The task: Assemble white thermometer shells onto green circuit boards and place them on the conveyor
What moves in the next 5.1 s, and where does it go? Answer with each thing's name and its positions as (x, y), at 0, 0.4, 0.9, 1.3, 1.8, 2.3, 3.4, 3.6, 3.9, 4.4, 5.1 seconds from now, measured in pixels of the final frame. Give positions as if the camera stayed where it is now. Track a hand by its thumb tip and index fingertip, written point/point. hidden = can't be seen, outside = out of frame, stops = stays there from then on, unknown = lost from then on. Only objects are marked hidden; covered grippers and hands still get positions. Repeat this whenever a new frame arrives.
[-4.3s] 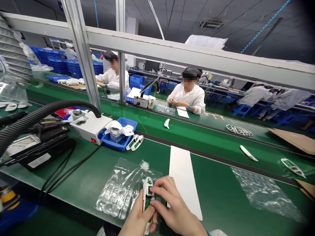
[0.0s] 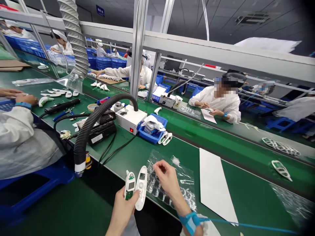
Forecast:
thermometer body with green circuit board: (130, 186) (135, 189) (136, 188) (132, 191) (78, 193) (64, 200) (88, 209) (96, 210) (108, 210) (133, 201) (179, 221)
white thermometer front shell: (141, 187) (147, 191) (148, 190) (145, 192) (128, 193) (80, 193) (117, 210) (121, 216) (123, 213) (138, 205) hidden
left hand: (141, 188)/(137, 196) (147, 191)/(143, 199) (148, 190)/(145, 198) (144, 192)/(141, 198) (74, 182)/(88, 184) (57, 188)/(74, 191) (84, 195)/(97, 191) (93, 195)/(104, 190) (112, 198)/(115, 192) (140, 199)/(138, 190) unknown
right hand: (154, 165)/(154, 171) (151, 174)/(152, 180) (151, 175)/(155, 181) (145, 181)/(152, 181) (127, 182)/(122, 185) (83, 176)/(76, 193) (123, 198)/(110, 203) (128, 202)/(115, 210) (127, 211)/(121, 203) (137, 213)/(135, 197) (189, 220)/(172, 206)

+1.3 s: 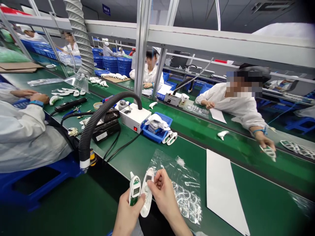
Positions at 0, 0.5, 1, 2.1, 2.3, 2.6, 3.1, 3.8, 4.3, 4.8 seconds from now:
thermometer body with green circuit board: (135, 190) (91, 186) (83, 191) (99, 201) (106, 203) (115, 203) (134, 198) (167, 222) (200, 201) (200, 190)
white thermometer front shell: (147, 192) (130, 192) (85, 188) (119, 208) (123, 214) (125, 212) (140, 206) hidden hidden hidden
left hand: (147, 193)/(143, 198) (80, 178)/(93, 181) (64, 182)/(80, 186) (89, 191)/(101, 188) (97, 192)/(107, 187) (114, 196)/(118, 190) (142, 199)/(141, 189) unknown
right hand: (148, 181)/(155, 182) (129, 181)/(125, 184) (87, 172)/(81, 188) (125, 197)/(113, 201) (130, 201)/(117, 208) (129, 211)/(123, 201) (139, 214)/(137, 197) (193, 227)/(176, 210) (240, 203)/(232, 198) (237, 193)/(239, 196)

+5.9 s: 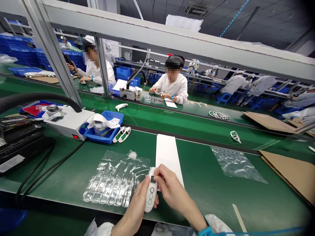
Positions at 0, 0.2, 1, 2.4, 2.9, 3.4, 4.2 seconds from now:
thermometer body with green circuit board: (151, 191) (151, 191) (151, 191) (158, 117) stops
thermometer body with green circuit board: (235, 136) (235, 136) (235, 136) (213, 129) (196, 122) (129, 136) (129, 136)
left hand: (150, 174)/(156, 189) (149, 175)/(156, 190) (149, 179)/(152, 195) unknown
right hand: (158, 175)/(156, 181) (158, 176)/(156, 182) (151, 176)/(148, 179) (207, 131)/(210, 131) (194, 125)/(195, 124) (139, 133)/(133, 129) (182, 144)/(180, 144)

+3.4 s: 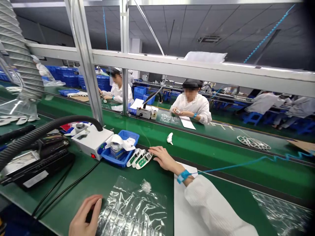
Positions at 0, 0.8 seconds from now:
right hand: (155, 159)/(148, 154) (208, 181)/(205, 179)

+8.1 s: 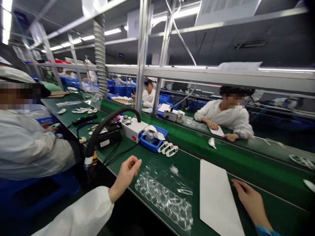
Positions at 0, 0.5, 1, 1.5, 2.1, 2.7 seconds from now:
left hand: (143, 160)/(138, 168) (170, 185)/(165, 198) (158, 223)/outside (159, 223)/outside (160, 218)/(152, 233) outside

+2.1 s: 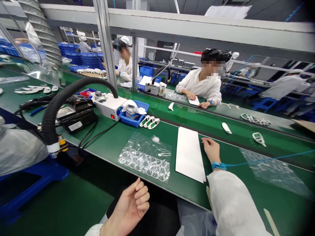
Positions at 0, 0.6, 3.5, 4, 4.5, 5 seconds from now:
thermometer body with green circuit board: (259, 139) (259, 139) (176, 137) (144, 164) (141, 178) (138, 175)
white thermometer front shell: (226, 128) (226, 128) (183, 146) (160, 182) (151, 191) (146, 187)
left hand: (140, 179)/(135, 191) outside (157, 160)/(161, 146) (150, 168)/(149, 175) (150, 192)/(146, 186) (151, 187)/(147, 187)
right hand: (204, 140)/(202, 139) (204, 141)/(202, 140) (190, 146)/(184, 148) (167, 176)/(165, 180) (148, 174)/(148, 173) (148, 167)/(145, 174)

